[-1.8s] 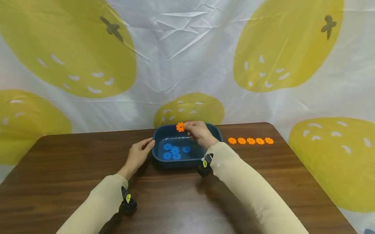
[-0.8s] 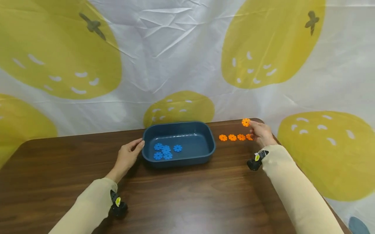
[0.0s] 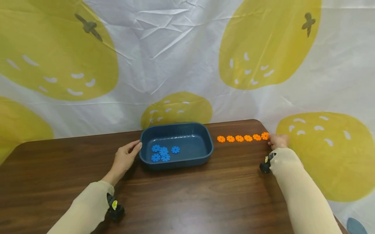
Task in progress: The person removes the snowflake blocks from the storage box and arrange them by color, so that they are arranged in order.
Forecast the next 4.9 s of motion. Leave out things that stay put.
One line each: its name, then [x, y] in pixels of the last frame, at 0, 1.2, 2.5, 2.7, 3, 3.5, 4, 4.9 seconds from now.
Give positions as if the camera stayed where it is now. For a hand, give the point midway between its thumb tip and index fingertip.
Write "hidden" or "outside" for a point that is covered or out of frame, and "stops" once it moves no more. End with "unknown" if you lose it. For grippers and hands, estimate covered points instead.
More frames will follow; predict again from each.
right hand: [266, 136] [269, 139] [257, 130] [240, 125] [211, 124] [181, 138] [178, 145] [179, 148]

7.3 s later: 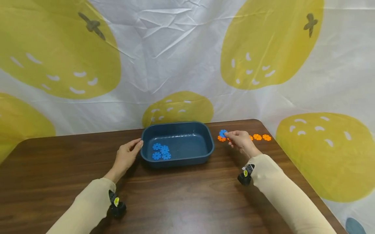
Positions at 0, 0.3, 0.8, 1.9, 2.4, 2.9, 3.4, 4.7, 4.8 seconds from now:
blue snowflake block: [223, 133] [223, 143] [223, 145] stops
right hand: [225, 134] [226, 143] [229, 145] [228, 147] [225, 138] [184, 137] [171, 148] stops

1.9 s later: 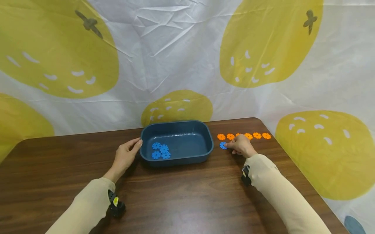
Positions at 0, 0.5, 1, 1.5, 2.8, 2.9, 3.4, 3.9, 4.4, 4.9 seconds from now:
blue snowflake block: [164, 151] [164, 151] [164, 151] [164, 151] [164, 150] [164, 150] [164, 147] [173, 138] [186, 131] [217, 127]
right hand: [228, 146] [224, 137] [183, 136] [171, 147] [170, 148] [170, 148] [171, 146] [180, 139] [192, 132] [220, 129]

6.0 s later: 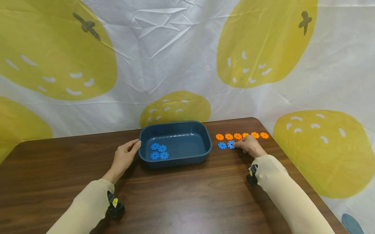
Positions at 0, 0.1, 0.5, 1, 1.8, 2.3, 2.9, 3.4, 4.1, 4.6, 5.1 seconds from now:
right hand: [236, 145] [236, 145] [237, 145] [236, 146] [237, 146] [217, 130] [176, 143] [170, 151] stops

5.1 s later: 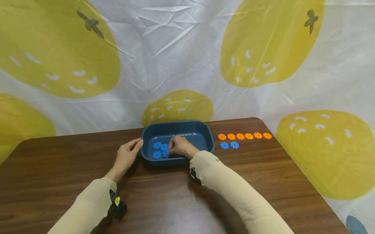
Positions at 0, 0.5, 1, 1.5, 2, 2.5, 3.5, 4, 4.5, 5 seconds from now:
blue snowflake block: [166, 153] [168, 148] [177, 138] [197, 130] [226, 131] [243, 140] [244, 144] stops
right hand: [172, 150] [175, 146] [183, 138] [202, 131] [229, 132] [246, 141] stops

